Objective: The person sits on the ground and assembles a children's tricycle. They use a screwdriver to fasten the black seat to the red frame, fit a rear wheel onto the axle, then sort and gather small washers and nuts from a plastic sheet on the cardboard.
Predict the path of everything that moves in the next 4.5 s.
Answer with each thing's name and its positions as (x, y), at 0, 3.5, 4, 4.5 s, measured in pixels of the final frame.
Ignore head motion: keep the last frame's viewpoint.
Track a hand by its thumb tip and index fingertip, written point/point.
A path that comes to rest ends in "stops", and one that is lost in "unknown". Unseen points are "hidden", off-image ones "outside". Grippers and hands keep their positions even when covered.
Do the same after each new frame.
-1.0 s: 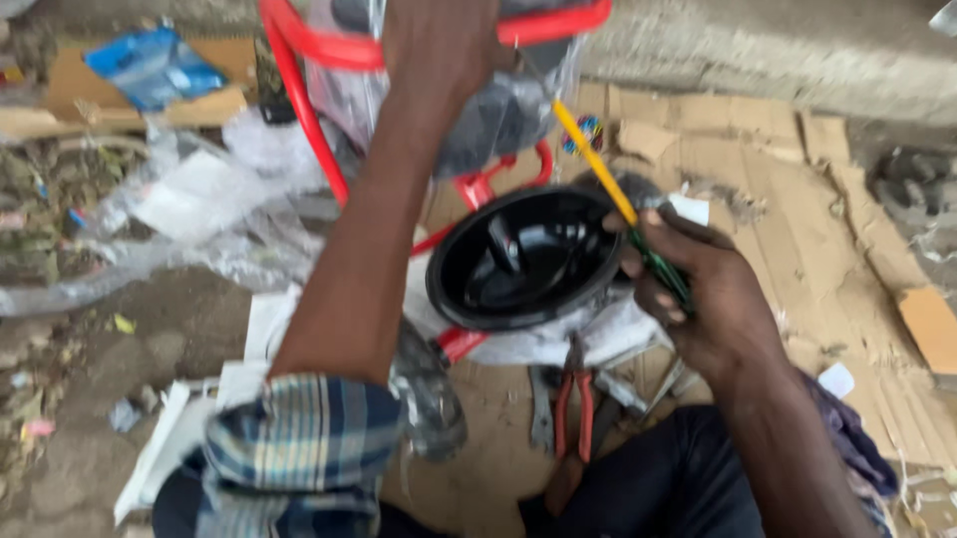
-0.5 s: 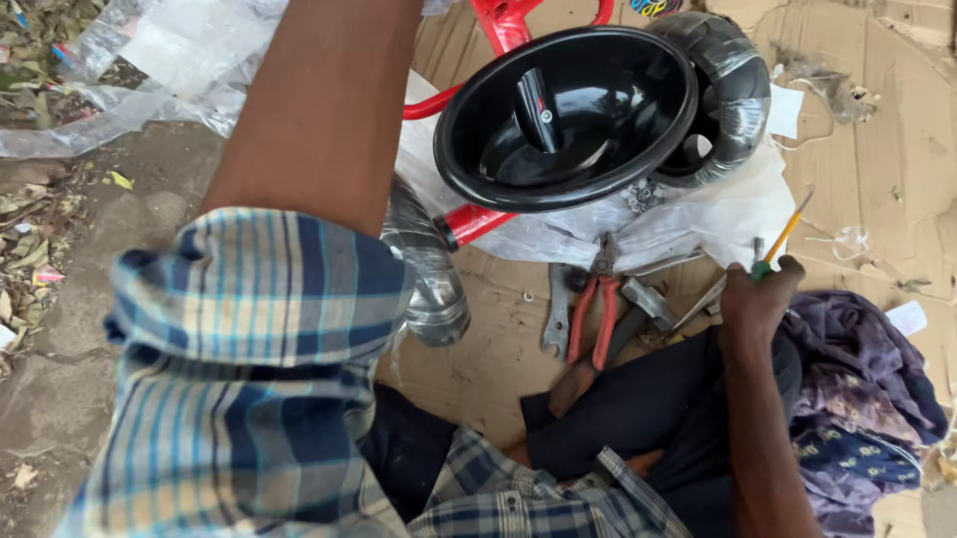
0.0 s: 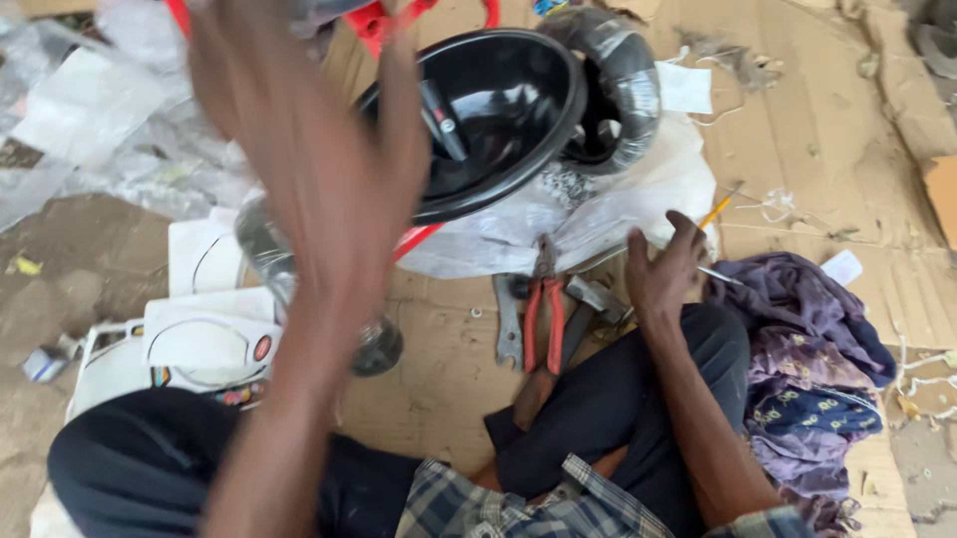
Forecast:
red children's tricycle: (396, 37) (73, 97) (71, 95) (149, 114)
black oval plastic seat bowl: (471, 123) (130, 191) (148, 179) (191, 168)
yellow and green screwdriver: (709, 218) (592, 296) stops
silver screw with washer: (447, 126) (151, 184) (177, 177) (227, 165)
left hand: (410, 107)/(277, 41) (171, 240)/(165, 240) (50, 274)/(105, 208) (75, 271)/(137, 188)

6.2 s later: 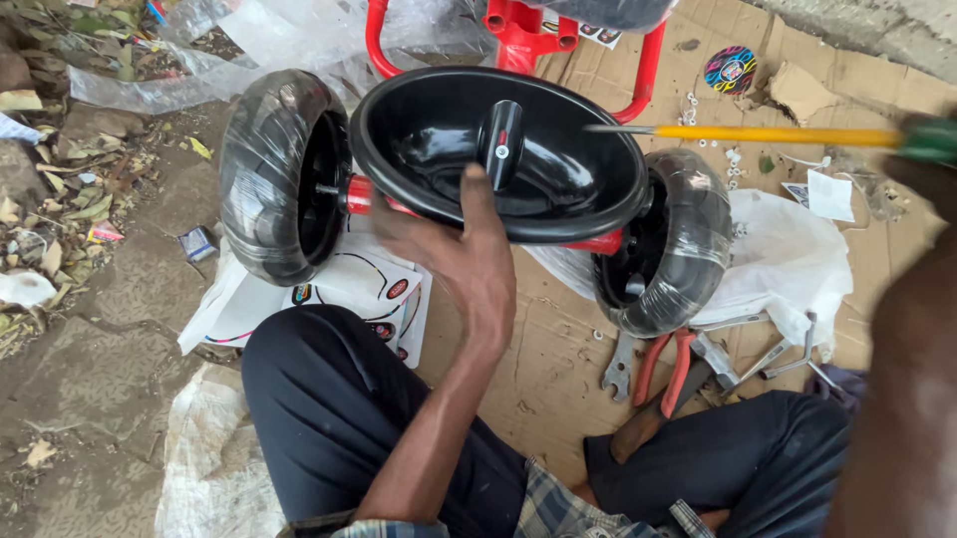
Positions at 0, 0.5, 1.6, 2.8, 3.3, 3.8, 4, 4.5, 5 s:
red children's tricycle: (516, 60) (494, 98) (518, 61) (493, 65) (603, 51) (604, 179) (634, 146) (618, 37) (664, 111)
black oval plastic seat bowl: (498, 154) (500, 152) (503, 160) (458, 159) (633, 144) (673, 235) (684, 214) (644, 118) (698, 210)
yellow and green screwdriver: (808, 136) (616, 122) (574, 98) (615, 110) (844, 80) (857, 188) (861, 223) (787, 115) (842, 186)
silver screw with washer: (501, 151) (505, 149) (506, 154) (489, 157) (621, 144) (657, 216) (666, 205) (629, 115) (679, 198)
left hand: (475, 172)/(366, 178) (480, 147)/(504, 133) (477, 159)/(503, 142) (412, 172)/(442, 146) (519, 199)/(544, 188) (595, 286)/(606, 284) (635, 311)/(619, 315) (533, 181)/(495, 115) (590, 373)/(579, 323)
right hand: (928, 188)/(908, 172) (730, 118)/(755, 64) (680, 95)/outside (598, 46)/(621, 25) (919, 88)/(910, 77) unknown

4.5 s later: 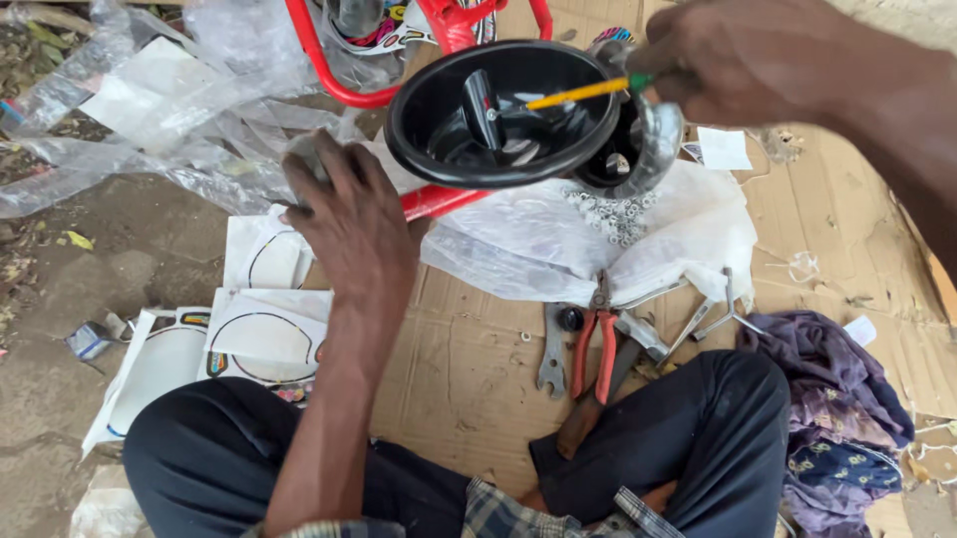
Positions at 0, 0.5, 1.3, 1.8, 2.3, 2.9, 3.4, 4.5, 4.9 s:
red children's tricycle: (456, 42) (500, 106) (531, 153) (532, 176) (541, 167) (536, 153) (516, 138) (421, 77) (394, 70)
black oval plastic seat bowl: (504, 114) (560, 194) (596, 248) (600, 245) (601, 252) (596, 244) (572, 222) (445, 177) (419, 171)
yellow and green screwdriver: (598, 90) (677, 144) (720, 213) (725, 236) (748, 236) (743, 253) (730, 240) (620, 408) (620, 408)
silver screw with washer: (490, 114) (539, 187) (573, 231) (577, 232) (578, 237) (571, 228) (556, 212) (459, 165) (437, 161)
left hand: (412, 197)/(350, 141) (491, 378)/(464, 332) (543, 182)/(518, 163) (562, 202)/(559, 195) (575, 204)/(556, 188) (565, 197)/(547, 180) (547, 173)/(537, 173) (427, 119)/(428, 128) (402, 116)/(406, 123)
right hand: (667, 92)/(644, 64) (757, 143)/(729, 116) (812, 228)/(764, 192) (810, 268)/(787, 239) (824, 258)/(806, 227) (793, 250)/(783, 221) (833, 284)/(805, 250) (651, 259)/(633, 230) (636, 266)/(597, 238)

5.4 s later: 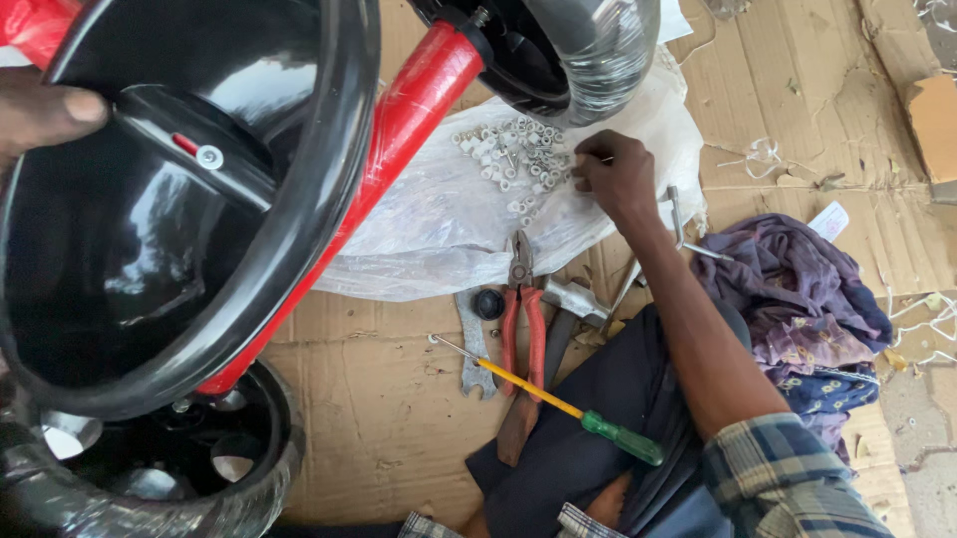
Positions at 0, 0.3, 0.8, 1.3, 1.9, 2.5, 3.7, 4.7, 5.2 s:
red children's tricycle: (45, 33) (39, 41) (62, 31) (78, 29) (271, 38) (246, 31) stops
black oval plastic seat bowl: (187, 194) (189, 196) (213, 177) (232, 175) (409, 150) (412, 150) (398, 138) (406, 119) (386, 173)
silver screw with washer: (209, 155) (211, 157) (228, 150) (242, 150) (386, 142) stops
small silver bolt: (606, 160) (599, 160) (594, 160) (588, 160) (586, 191) (585, 227) (559, 243) hidden hidden
left hand: (100, 107)/(146, 100) (100, 114)/(146, 106) (109, 110)/(160, 99) (125, 103)/(151, 115) (321, 98)/(316, 101) (349, 110)/(339, 80) (380, 132)/(383, 94) (401, 104)/(393, 95) (325, 78)/(257, 36)
right hand: (583, 155)/(579, 150) (582, 159)/(576, 149) (583, 159)/(582, 155) (569, 153)/(577, 149) (595, 214)/(591, 210) (576, 235)/(572, 218) (562, 234)/(561, 234) (558, 230)/(557, 234) (554, 140)/(561, 130)

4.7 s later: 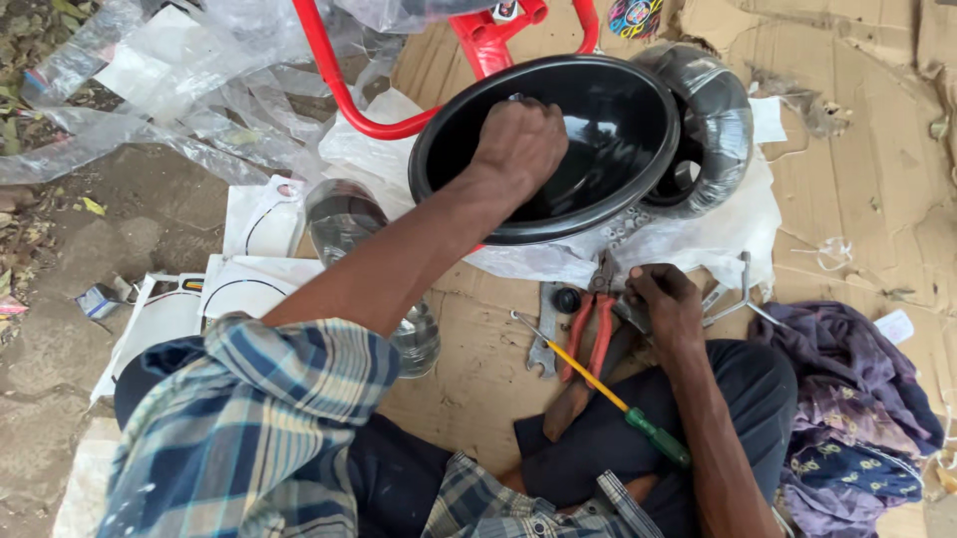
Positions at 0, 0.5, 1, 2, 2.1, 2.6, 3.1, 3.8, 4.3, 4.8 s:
black oval plastic seat bowl: (544, 149) (532, 176) (546, 176) (545, 174) (543, 167) (526, 88) (521, 98) (557, 165) (546, 149) (557, 167)
silver screw with washer: (531, 157) (531, 157) (537, 158) (608, 137) (614, 151) hidden hidden hidden hidden hidden
left hand: (545, 137)/(540, 130) (515, 101)/(484, 66) (512, 124)/(490, 80) (517, 119)/(489, 83) (512, 113)/(483, 91) (475, 116)/(495, 116) (464, 110)/(480, 86) (498, 131)/(475, 100) (491, 123)/(467, 75) (533, 120)/(470, 74)
right hand: (638, 270)/(635, 274) (672, 173)/(677, 170) (532, 170)/(561, 160) (575, 127)/(583, 129) (618, 109)/(625, 111) (630, 156)/(638, 156) (574, 166)/(577, 163) (624, 178)/(612, 170) (693, 128)/(693, 130) (619, 139)/(619, 132)

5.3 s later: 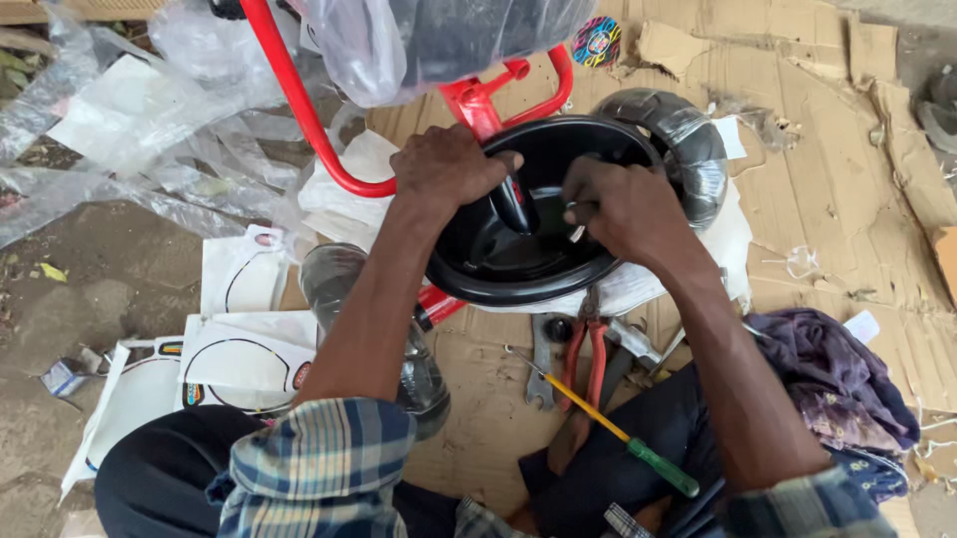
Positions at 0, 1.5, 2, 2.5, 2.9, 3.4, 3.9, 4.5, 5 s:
yellow and green screwdriver: (610, 426) (610, 426) (610, 426) (610, 426) (610, 426) (598, 444) (692, 308) (636, 273) (629, 265)
small silver bolt: (571, 206) (529, 188) (529, 187) (525, 188) (523, 188) stops
left hand: (519, 161)/(466, 145) (525, 162)/(474, 151) (521, 186)/(479, 159) (511, 207)/(467, 159) stops
right hand: (572, 208)/(570, 194) (533, 193)/(534, 184) (534, 190)/(534, 183) (531, 194)/(530, 183) (637, 192)/(646, 187) (617, 477)/(625, 455) (713, 369)/(717, 324) (678, 314)/(671, 274) (674, 307)/(667, 268)

